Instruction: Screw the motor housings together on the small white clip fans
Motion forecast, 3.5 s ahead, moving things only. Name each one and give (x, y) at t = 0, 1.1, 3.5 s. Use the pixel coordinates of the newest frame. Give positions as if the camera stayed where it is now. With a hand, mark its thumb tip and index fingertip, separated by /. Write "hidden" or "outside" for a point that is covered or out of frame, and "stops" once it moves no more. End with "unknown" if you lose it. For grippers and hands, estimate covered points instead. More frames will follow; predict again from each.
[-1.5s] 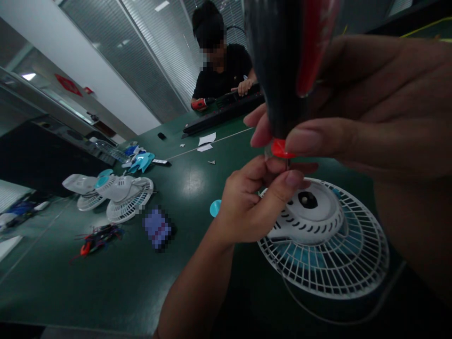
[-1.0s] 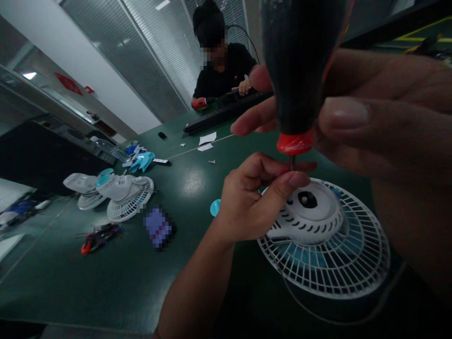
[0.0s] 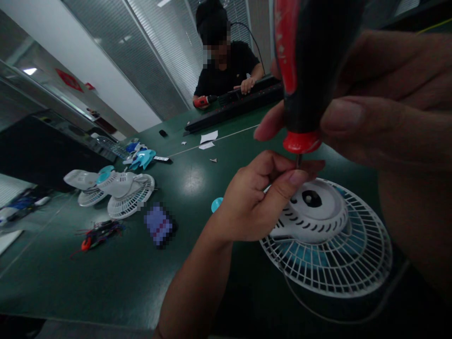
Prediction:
red and black screwdriver: (307, 102) (315, 106) hidden
left hand: (311, 173)/(302, 179) (328, 184)/(298, 188) (310, 236)/(318, 193)

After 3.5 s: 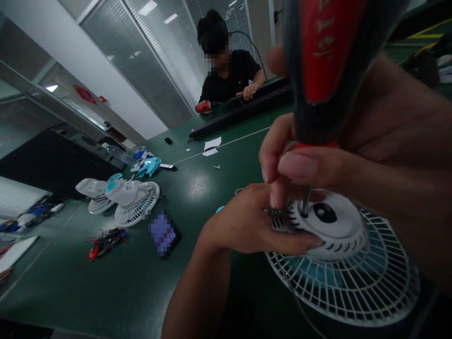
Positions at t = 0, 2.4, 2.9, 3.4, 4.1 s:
left hand: (320, 258)/(327, 208) (317, 255)/(331, 225) (322, 257)/(314, 231) (326, 256)/(313, 235) (326, 215)/(320, 209)

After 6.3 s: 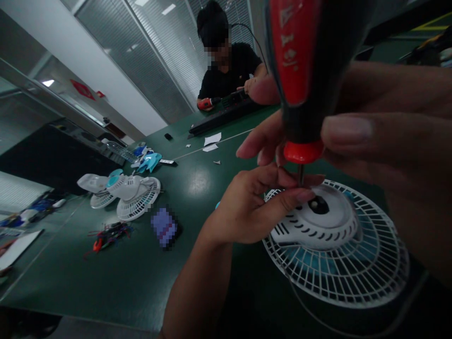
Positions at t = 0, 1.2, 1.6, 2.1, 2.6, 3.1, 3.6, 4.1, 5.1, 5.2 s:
red and black screwdriver: hidden hidden hidden hidden (313, 111) (306, 107) (312, 106) (309, 105) (294, 118) (294, 119)
left hand: (317, 197)/(304, 202) (329, 200)/(303, 189) (319, 191)/(296, 192) (326, 187)/(306, 192) (342, 197)/(313, 188) (325, 185)/(336, 187) (313, 176)/(317, 176) (328, 183)/(308, 181) (311, 181)/(320, 184) (320, 189)/(315, 187)

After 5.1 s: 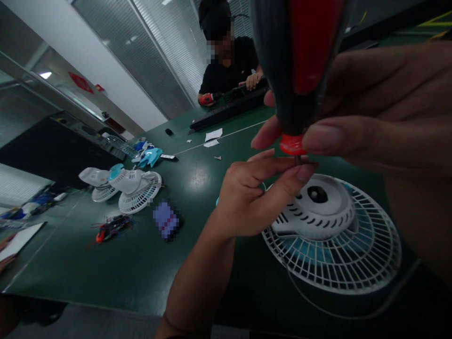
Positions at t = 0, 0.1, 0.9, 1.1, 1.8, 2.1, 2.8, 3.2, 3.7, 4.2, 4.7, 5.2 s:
red and black screwdriver: (298, 104) (298, 105) (297, 97) (313, 94) (306, 92) hidden hidden (301, 101) (317, 96) (311, 95) hidden (300, 101)
left hand: (312, 171)/(320, 174) (320, 178)/(315, 176) (326, 182)/(300, 178) (317, 176)/(307, 181) (324, 177)/(300, 183) (317, 179)/(313, 182) (317, 176)/(309, 179) (322, 182)/(304, 179) (317, 179)/(313, 187) (324, 181)/(305, 184) (314, 181)/(326, 184) (301, 200)/(320, 189)
right hand: (289, 134)/(277, 108) (287, 149)/(283, 108) (290, 173)/(315, 104) (286, 150)/(289, 109) (289, 161)/(300, 103) unknown

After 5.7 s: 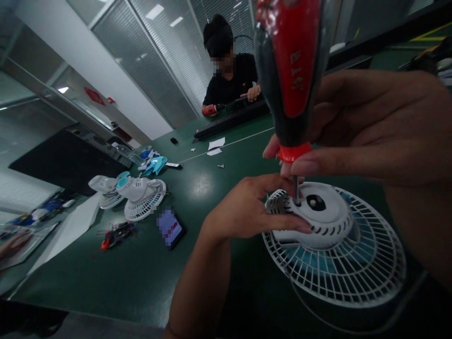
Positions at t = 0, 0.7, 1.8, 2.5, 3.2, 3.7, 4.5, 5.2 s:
red and black screwdriver: (294, 118) (308, 114) (334, 149) (363, 163) (373, 161) (339, 173) (342, 175) (344, 175)
small white clip fan with blue blades: (330, 238) (330, 239) (330, 240) (330, 240) (341, 245) (330, 244) (331, 244) (334, 249)
round light blue cap: hidden hidden (225, 216) (312, 202) (353, 216) (346, 215) (332, 210) (318, 197)
left hand: (312, 236)/(299, 206) (315, 240)/(296, 202) (233, 201)/(225, 202) (298, 181)/(278, 194) (331, 191)/(308, 206) (332, 190)/(302, 205) (333, 212)/(309, 197) (323, 189)/(295, 191)
right hand: (296, 165)/(276, 127) (289, 171)/(307, 108) (334, 156)/(337, 161) (346, 160)/(351, 163) (352, 228)/(324, 168) (308, 241)/(300, 183) (309, 237)/(302, 183) (305, 234)/(303, 182)

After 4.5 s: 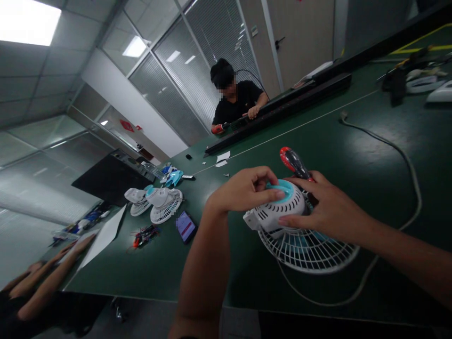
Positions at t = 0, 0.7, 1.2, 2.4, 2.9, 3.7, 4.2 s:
red and black screwdriver: (302, 172) (304, 172) (301, 171) (303, 170) (303, 171) (310, 161) (237, 205)
small white clip fan with blue blades: (300, 224) (300, 226) (296, 224) (295, 223) (294, 224) (291, 226) (291, 226)
left hand: (284, 194)/(276, 188) (282, 181)/(269, 185) (281, 191)/(279, 188) (282, 186)/(271, 188) (278, 187)/(276, 187) (280, 174)/(276, 182) (220, 185)/(244, 201)
right hand: (279, 217)/(281, 181) (276, 215)/(282, 181) (277, 216)/(280, 181) (278, 216)/(283, 182) (277, 216)/(284, 181) (303, 177)/(300, 147) (310, 204)/(297, 182)

